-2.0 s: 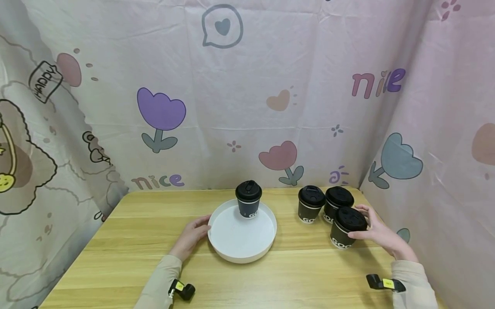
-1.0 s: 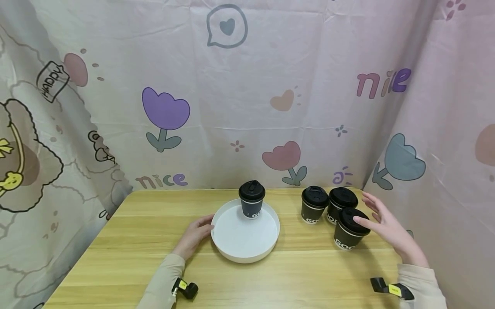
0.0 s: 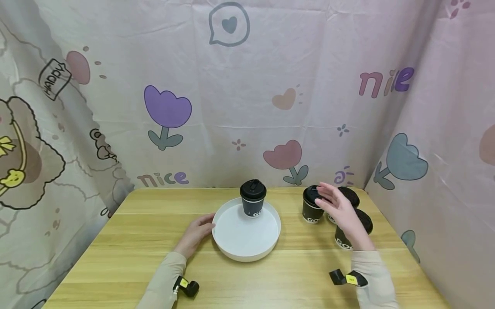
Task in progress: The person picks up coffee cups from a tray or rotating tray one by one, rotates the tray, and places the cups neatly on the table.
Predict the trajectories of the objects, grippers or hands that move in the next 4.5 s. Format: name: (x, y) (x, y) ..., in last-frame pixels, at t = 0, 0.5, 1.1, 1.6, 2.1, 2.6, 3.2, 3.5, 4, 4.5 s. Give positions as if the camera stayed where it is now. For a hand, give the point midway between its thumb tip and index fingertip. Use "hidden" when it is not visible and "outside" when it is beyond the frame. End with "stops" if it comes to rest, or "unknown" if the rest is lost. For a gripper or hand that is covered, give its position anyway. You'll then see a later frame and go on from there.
left hand: (210, 222) (211, 222) (210, 222) (210, 222) (209, 221) (209, 213) (234, 222) (244, 234) (253, 247) (255, 255)
right hand: (315, 192) (294, 201) (282, 212) (276, 220) (275, 222) stops

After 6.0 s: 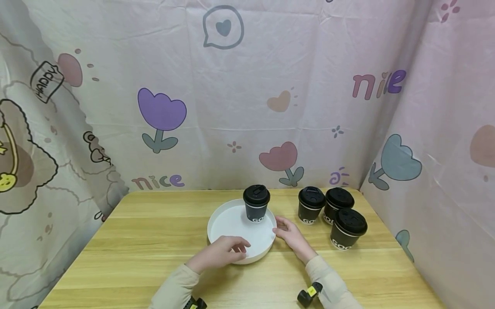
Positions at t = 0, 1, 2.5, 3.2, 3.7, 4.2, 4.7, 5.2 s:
left hand: (243, 255) (245, 259) (248, 259) (238, 259) (233, 257) (244, 258) (248, 263) (243, 260)

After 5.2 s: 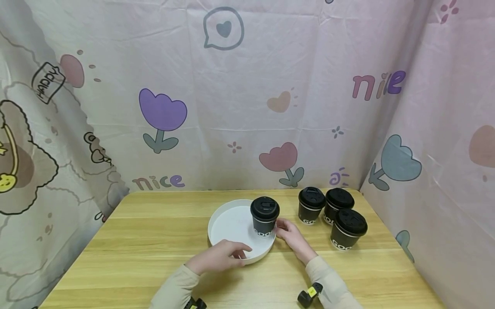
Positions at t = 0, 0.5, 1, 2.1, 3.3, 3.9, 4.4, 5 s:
left hand: (243, 260) (240, 259) (235, 256) (215, 216) (203, 220) (205, 224) stops
right hand: (270, 227) (271, 226) (271, 226) (271, 225) (271, 225) (272, 225) (281, 212) (276, 198)

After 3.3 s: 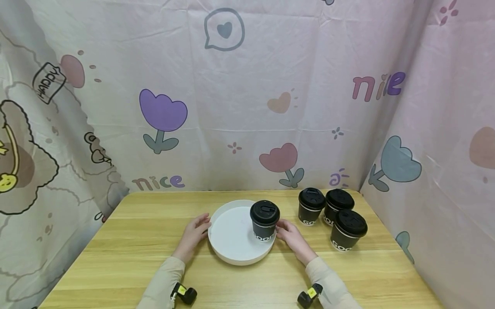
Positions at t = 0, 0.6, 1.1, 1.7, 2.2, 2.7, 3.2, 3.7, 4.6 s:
black lidded coffee cup: (265, 221) (265, 221) (265, 221) (265, 221) (265, 221) (264, 220) (263, 220) (266, 217) (279, 208)
right hand: (271, 226) (272, 226) (281, 212) (275, 199) (262, 204) (259, 210) (259, 213) (261, 210) (275, 200)

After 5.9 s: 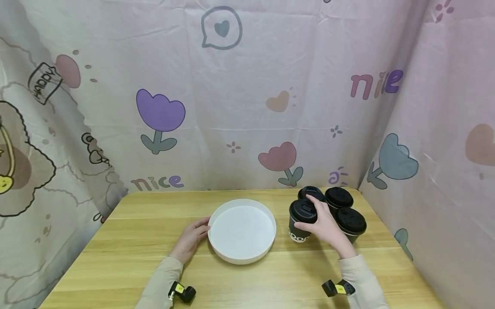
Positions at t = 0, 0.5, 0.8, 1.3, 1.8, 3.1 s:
black lidded coffee cup: (302, 221) (305, 224) (308, 225) (309, 225) (311, 226) (314, 227)
right hand: (298, 210) (300, 214) (303, 215) (306, 218) stops

